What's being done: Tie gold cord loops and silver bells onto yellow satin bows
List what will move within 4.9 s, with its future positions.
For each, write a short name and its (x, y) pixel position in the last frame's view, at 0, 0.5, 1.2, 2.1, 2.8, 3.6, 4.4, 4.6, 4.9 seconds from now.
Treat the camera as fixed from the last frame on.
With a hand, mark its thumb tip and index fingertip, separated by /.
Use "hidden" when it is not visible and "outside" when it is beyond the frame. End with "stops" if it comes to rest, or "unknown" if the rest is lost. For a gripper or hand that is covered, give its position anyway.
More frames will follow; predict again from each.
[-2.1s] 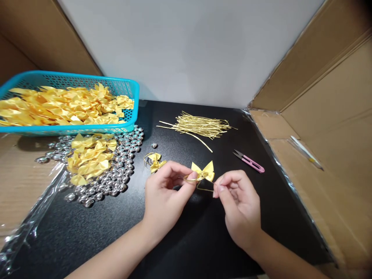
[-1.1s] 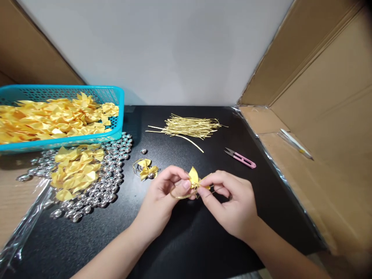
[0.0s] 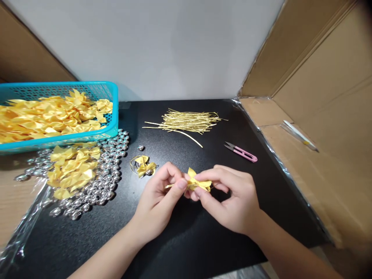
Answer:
yellow satin bow with gold loop and bell: (196, 182) (192, 177) (193, 175) (194, 186) (194, 184) (197, 182) (196, 183) (199, 182) (187, 176)
left hand: (187, 180)/(182, 191) (188, 182)/(186, 191) (188, 181)/(186, 189) (194, 184)/(190, 189) (194, 182)/(190, 187) (191, 183)/(193, 185) (192, 185)/(193, 186) (190, 184)/(190, 185) (178, 176)/(176, 178)
right hand: (199, 186)/(195, 184) (203, 180)/(199, 190) (201, 177)/(200, 188) (200, 187)/(202, 192) (202, 184)/(199, 189) (208, 179)/(205, 186) (205, 188)/(199, 189) (220, 183)/(216, 188) (209, 167)/(207, 176)

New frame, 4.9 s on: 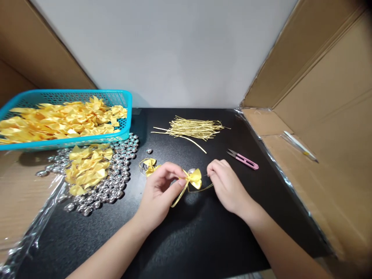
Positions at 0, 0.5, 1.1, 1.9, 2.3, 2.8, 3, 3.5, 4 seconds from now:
yellow satin bow with gold loop and bell: (192, 179) (199, 179) (200, 182) (200, 178) (200, 180) (200, 179) (199, 179) stops
left hand: (185, 178)/(183, 179) (189, 187)/(194, 187) (189, 188)/(198, 188) (190, 184)/(194, 185) (192, 189)/(196, 193) (196, 187)/(195, 195) (196, 188)/(196, 196) (196, 184)/(194, 193) (195, 184)/(193, 194)
right hand: (212, 171)/(211, 181) (207, 180)/(207, 187) (206, 181)/(206, 188) (208, 184)/(213, 188) (203, 185)/(202, 192) (210, 182)/(208, 188) (206, 180)/(205, 186) (207, 180)/(206, 187) (205, 180)/(202, 183)

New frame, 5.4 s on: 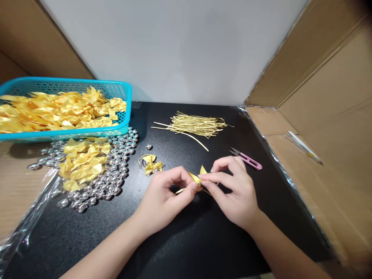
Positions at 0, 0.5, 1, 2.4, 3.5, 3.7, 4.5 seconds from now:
yellow satin bow with gold loop and bell: (198, 178) (199, 177) (199, 178) (198, 175) (204, 186) (204, 188) (201, 184)
left hand: (196, 183)/(194, 194) (194, 181)/(191, 191) (194, 182)/(191, 194) (193, 180)/(189, 190) (201, 187)/(197, 194) (200, 193)/(196, 199) (194, 191)/(191, 197)
right hand: (205, 179)/(201, 180) (221, 167)/(217, 167) (210, 176)/(207, 179) (223, 166)/(221, 173) (221, 165)/(220, 173) (220, 168)/(219, 175) (231, 175)/(230, 179)

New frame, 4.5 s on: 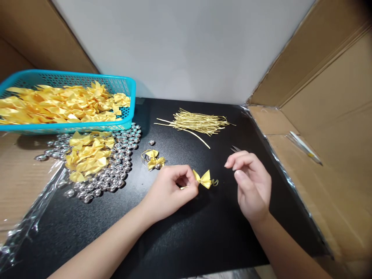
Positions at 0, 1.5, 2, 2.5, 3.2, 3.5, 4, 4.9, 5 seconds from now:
yellow satin bow with gold loop and bell: (202, 180) (197, 178) (197, 176) (198, 180) (199, 182) (198, 180) (195, 170) (200, 180) (201, 182)
left hand: (196, 185)/(193, 191) (194, 185)/(191, 190) (202, 184)/(198, 193) (198, 187)/(192, 195) (195, 188)/(191, 194) (196, 182)/(194, 192) (187, 170)/(186, 182) (197, 180)/(188, 193) (197, 181)/(188, 194)
right hand: (232, 171)/(231, 175) (205, 179)/(203, 185) (205, 178)/(201, 185) (204, 179)/(202, 187) (205, 179)/(203, 185) (205, 179)/(202, 181) (199, 183)/(202, 189) (195, 187)/(193, 194) (196, 188)/(193, 196)

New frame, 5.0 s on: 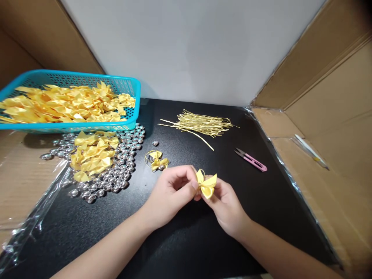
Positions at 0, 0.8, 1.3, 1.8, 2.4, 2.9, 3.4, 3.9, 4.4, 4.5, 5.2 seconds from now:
yellow satin bow with gold loop and bell: (206, 184) (207, 186) (207, 186) (207, 184) (205, 181) (201, 176) (204, 177) (201, 182) (204, 180) stops
left hand: (203, 183)/(193, 197) (204, 182)/(193, 197) (205, 182)/(194, 198) (201, 181)/(192, 197) (198, 179)/(194, 194) (199, 180)/(194, 195) (203, 182)/(198, 195) (205, 188)/(203, 185) (202, 191)/(198, 188) (210, 208)/(201, 192) (207, 191)/(211, 191)
right hand: (201, 191)/(198, 199) (201, 191)/(198, 201) (201, 191)/(196, 199) (215, 178)/(209, 172) (267, 164)/(270, 158) (207, 179)/(203, 184) (210, 180)/(209, 187) (210, 179)/(210, 185) (207, 174)/(209, 181) stops

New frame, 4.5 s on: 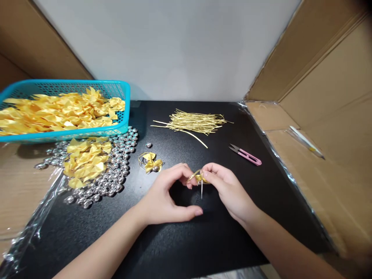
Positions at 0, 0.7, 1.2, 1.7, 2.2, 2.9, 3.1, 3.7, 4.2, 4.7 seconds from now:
yellow satin bow with gold loop and bell: (199, 178) (199, 179) (194, 179) (195, 175) (196, 182) stops
left hand: (202, 205)/(192, 191) (200, 189)/(202, 189) (187, 171)/(183, 175) (177, 168)/(179, 165) (193, 183)/(193, 180) (191, 182)/(192, 186) (191, 180)/(191, 186) (190, 180)/(189, 188) (191, 181)/(191, 189) (192, 180)/(194, 184)
right hand: (200, 172)/(202, 178) (200, 172)/(203, 178) (199, 175)/(199, 180) (204, 172)/(204, 180) (200, 178)/(199, 185) stops

